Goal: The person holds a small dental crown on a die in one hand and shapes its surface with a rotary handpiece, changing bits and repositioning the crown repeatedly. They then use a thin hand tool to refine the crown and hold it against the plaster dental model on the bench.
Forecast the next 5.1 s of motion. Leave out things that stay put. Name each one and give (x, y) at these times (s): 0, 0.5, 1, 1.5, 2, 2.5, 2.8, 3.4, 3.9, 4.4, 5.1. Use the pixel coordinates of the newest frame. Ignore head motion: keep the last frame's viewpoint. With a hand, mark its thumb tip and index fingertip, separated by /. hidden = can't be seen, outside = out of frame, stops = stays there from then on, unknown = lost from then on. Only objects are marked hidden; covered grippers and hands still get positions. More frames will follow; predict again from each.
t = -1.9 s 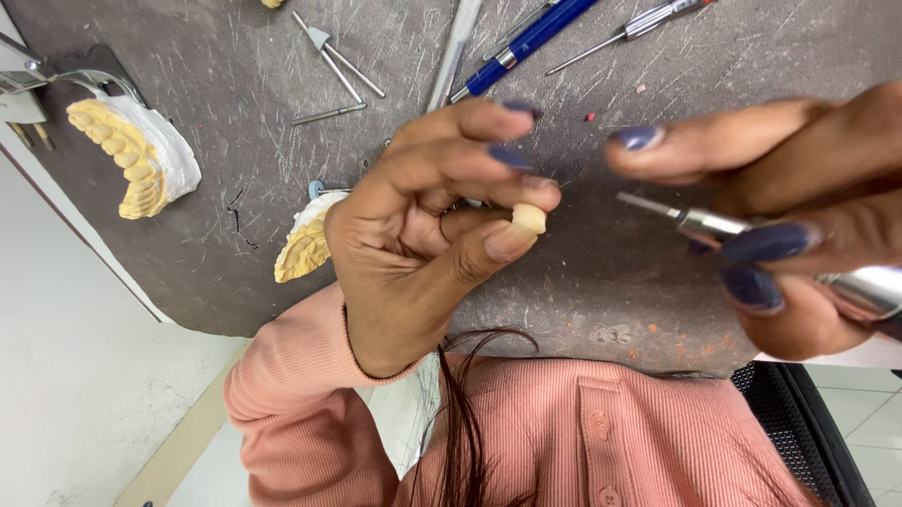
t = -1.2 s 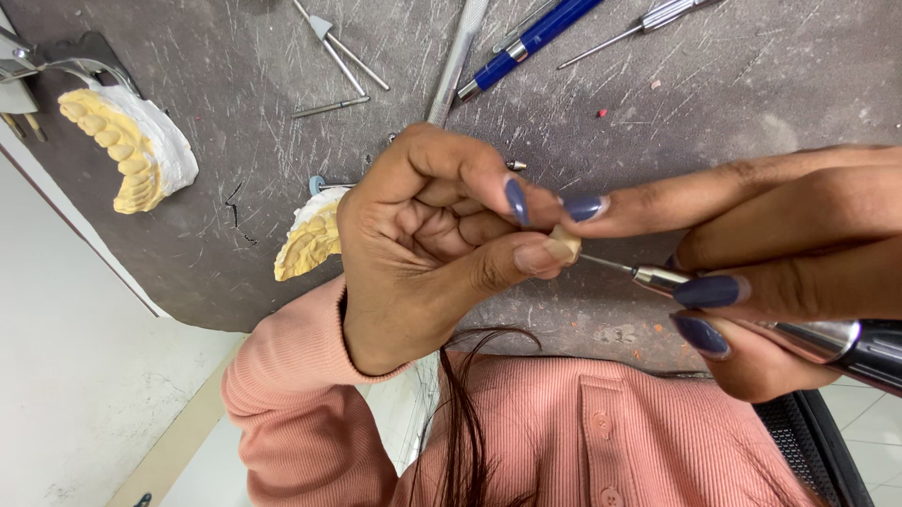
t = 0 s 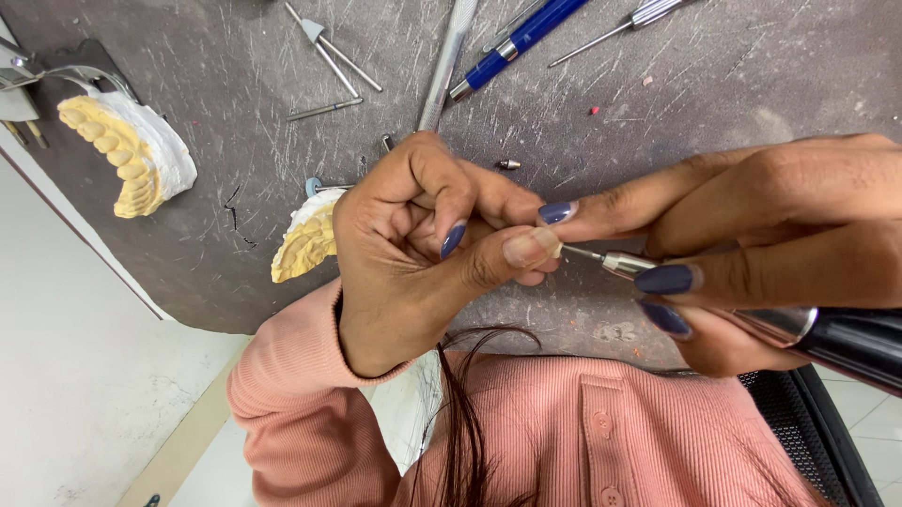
cream dental crown: (548, 239) (452, 244) (224, 285) (306, 235) (357, 210) (474, 239) (532, 231) (555, 237) (546, 233) (567, 251) (572, 259)
black and chrome rotary handpiece: (792, 325) (887, 156) (885, 38) outside (819, 17) stops
small metal abutment post: (507, 165) (507, 165) (507, 165) (507, 165) (507, 165) (537, 192) (555, 209) (591, 242) (587, 232) (603, 251) (593, 243)
left hand: (524, 231)/(453, 234) (442, 231)/(341, 202) (235, 303)/(75, 275) (332, 259)/(220, 234) (347, 240)/(281, 205) (429, 241)/(399, 204) (492, 249)/(469, 164) (519, 243)/(486, 153) (515, 242)/(459, 176) (538, 262)/(475, 202) (528, 271)/(490, 276)
right hand: (642, 316)/(641, 285) (729, 220)/(736, 210) (769, 81)/(782, 82) (809, 47)/(826, 39) (576, 206)/(520, 163) (622, 139)/(608, 52) (658, 235)/(640, 200) (661, 275)/(640, 258) (664, 265)/(641, 245) (608, 246)/(615, 202) (621, 238)/(621, 233)

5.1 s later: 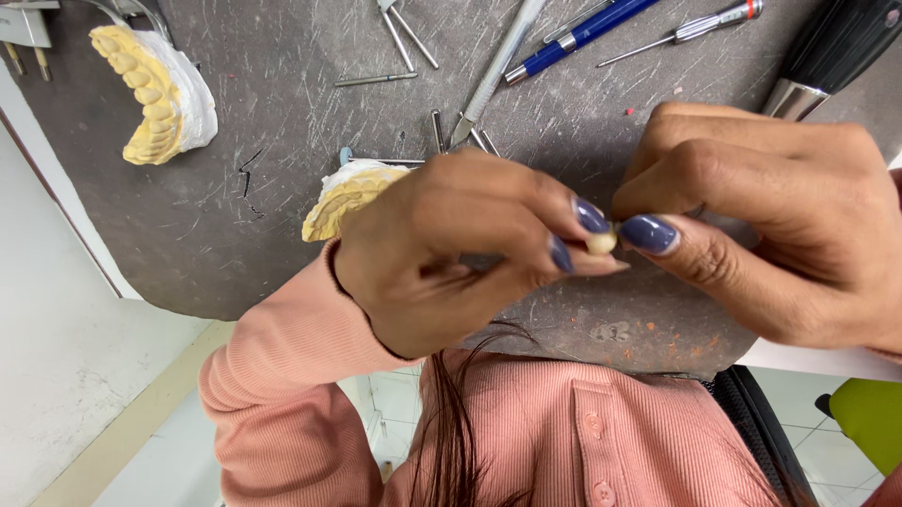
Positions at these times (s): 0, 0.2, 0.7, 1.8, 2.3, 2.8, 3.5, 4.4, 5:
cream dental crown: (602, 242) (591, 219) (590, 231) (580, 202) (588, 205) (595, 218) (609, 227) (585, 200) (593, 214)
small metal abutment post: (619, 231) (618, 220) (614, 225) (606, 205) (612, 213) (621, 218) (633, 226) hidden hidden
left hand: (552, 258)/(536, 249) (546, 253)/(504, 215) (564, 253)/(521, 241) (557, 221)/(510, 171) (557, 231)/(529, 182) (563, 229)/(527, 186) (576, 257)/(578, 212) (556, 229)/(554, 167) (576, 244)/(564, 200)
right hand: (640, 230)/(636, 229) (660, 219)/(648, 183) (634, 244)/(638, 205) (648, 227)/(647, 170) (637, 221)/(627, 200) (655, 249)/(625, 209) (661, 221)/(640, 200) (613, 247)/(617, 190) (634, 248)/(622, 213)

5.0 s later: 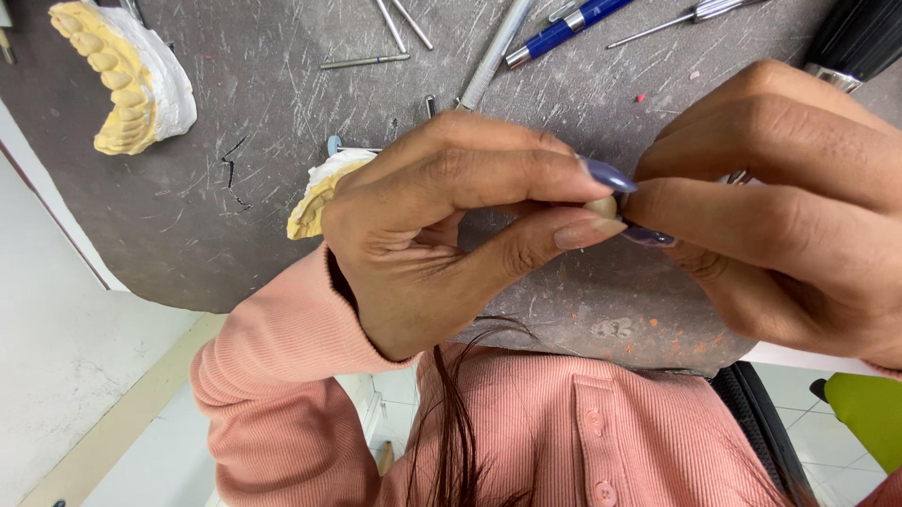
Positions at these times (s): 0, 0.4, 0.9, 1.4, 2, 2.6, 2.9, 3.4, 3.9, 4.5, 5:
cream dental crown: (603, 208) (604, 223) (622, 232) (631, 236) (617, 224) (618, 238) (621, 231) (634, 241) (624, 238) (621, 240) (612, 220)
small metal abutment post: hidden (617, 226) (637, 226) (650, 229) (645, 235) (647, 240) (652, 224) (658, 241) (653, 231) (645, 238) (632, 220)
left hand: (584, 240)/(573, 193) (570, 257)/(564, 210) (522, 267)/(566, 218) (565, 226)/(601, 205) (579, 246)/(584, 203) (574, 254)/(570, 216) (574, 255)/(572, 211) (586, 264)/(587, 227) (574, 268)/(583, 225) (591, 260)/(587, 207) (585, 251)/(591, 197)
right hand: (643, 241)/(634, 206) (634, 240)/(634, 206) (654, 226)/(653, 197) (665, 233)/(656, 204) (653, 242)/(647, 217) (678, 246)/(655, 201) (675, 247)/(656, 201) (688, 250)/(671, 223) (682, 251)/(672, 226) (669, 287)/(655, 221) (651, 261)/(644, 198)

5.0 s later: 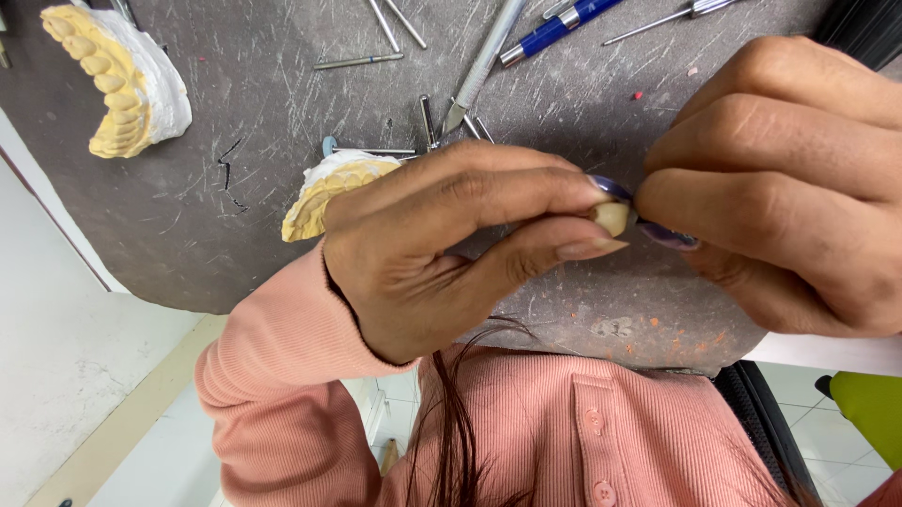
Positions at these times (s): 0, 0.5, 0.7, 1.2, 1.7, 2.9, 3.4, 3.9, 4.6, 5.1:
cream dental crown: (610, 217) (630, 234) (623, 232) (606, 228) (593, 225) (606, 178) (634, 152) (609, 171) (614, 185) (609, 184)
small metal abutment post: (631, 217) hidden hidden hidden (614, 223) (606, 213) (622, 176) (593, 174) (593, 191) (592, 191)
left hand: (584, 248)/(589, 193) (602, 226)/(630, 190) (581, 246)/(600, 221) (569, 266)/(592, 253) (557, 259)/(537, 202) (572, 201)/(521, 137) (615, 243)/(579, 166) (582, 184)/(578, 159) (576, 190)/(560, 192) (582, 185)/(569, 184)
right hand: (652, 258)/(643, 194) (676, 233)/(657, 203) (674, 227)/(658, 215) (667, 222)/(637, 246) (633, 237)/(625, 196) (638, 192)/(616, 148) (677, 153)/(675, 125) (653, 182)/(632, 145) (652, 199)/(650, 161) (641, 194)/(635, 164)

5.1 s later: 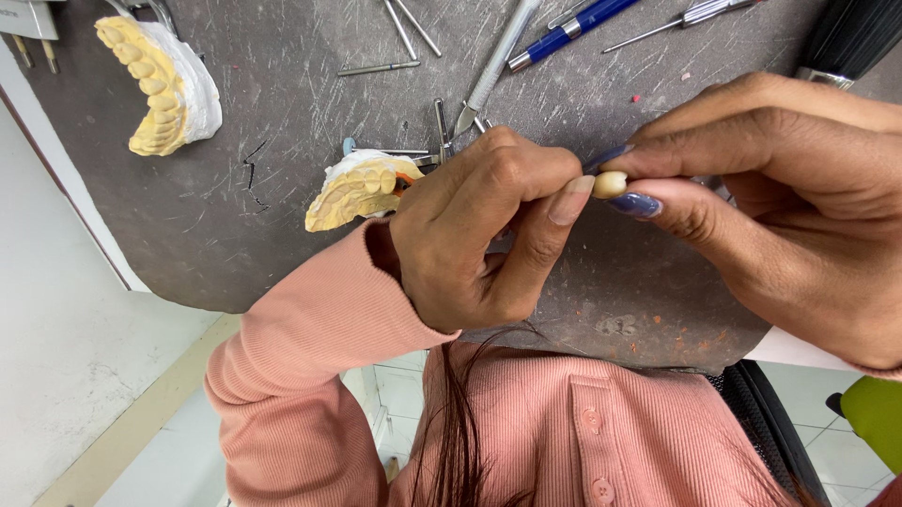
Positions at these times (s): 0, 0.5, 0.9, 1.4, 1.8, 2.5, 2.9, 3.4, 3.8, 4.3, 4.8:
cream dental crown: (610, 184) (613, 190) (619, 190) (612, 189) (621, 208) (652, 200) (636, 177) (640, 193) (644, 190) (638, 209) (608, 277)
small metal abutment post: (595, 189) (594, 190) (593, 189) (592, 188) (599, 208) (628, 198) (614, 180) (619, 198) (616, 194) (612, 200) hidden
left hand: (585, 184)/(573, 182) (570, 195)/(566, 196) (594, 197)/(581, 194) (574, 191)/(569, 202) (575, 209)/(573, 217) (573, 188)/(576, 209) (588, 210)/(587, 190) (588, 215)/(582, 216) (580, 213)/(584, 208) (586, 207)/(591, 209) (585, 229)/(575, 260)
right hand: (640, 194)/(634, 166) (641, 195)/(626, 171) (651, 187)/(624, 187) (619, 214)/(629, 178) (632, 217)/(638, 173) (654, 219)/(643, 209) (662, 194)/(672, 158) (653, 210)/(643, 178) (675, 200)/(677, 179) (656, 228)/(647, 194) (642, 313)/(652, 262)

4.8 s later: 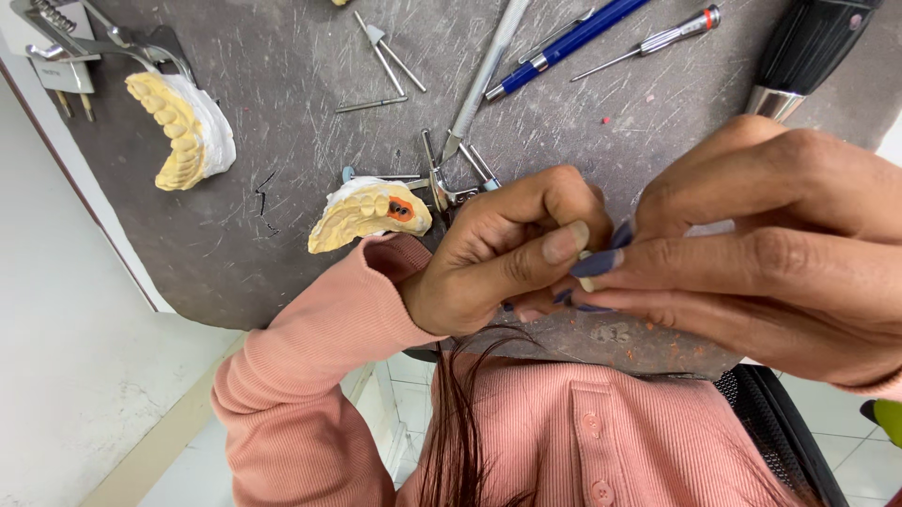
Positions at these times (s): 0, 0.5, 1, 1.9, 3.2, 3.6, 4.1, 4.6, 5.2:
cream dental crown: (588, 283) (590, 242) (593, 205) hidden (614, 203) (610, 208) (617, 216) (615, 227) (611, 223)
left hand: (564, 239)/(560, 269) (544, 239)/(547, 266) (546, 187)/(562, 212) (554, 200)/(564, 218) (558, 201)/(565, 217) (553, 206)/(557, 220) (571, 223)/(567, 217) (577, 227)/(572, 219) (570, 221)/(566, 228)
right hand: (624, 317)/(625, 268) (630, 297)/(625, 251) (629, 229)/(623, 191) (628, 228)/(631, 199) (648, 230)/(631, 197) (640, 237)/(638, 189) (631, 235)/(633, 193) (625, 234)/(626, 210) (620, 244)/(631, 199)

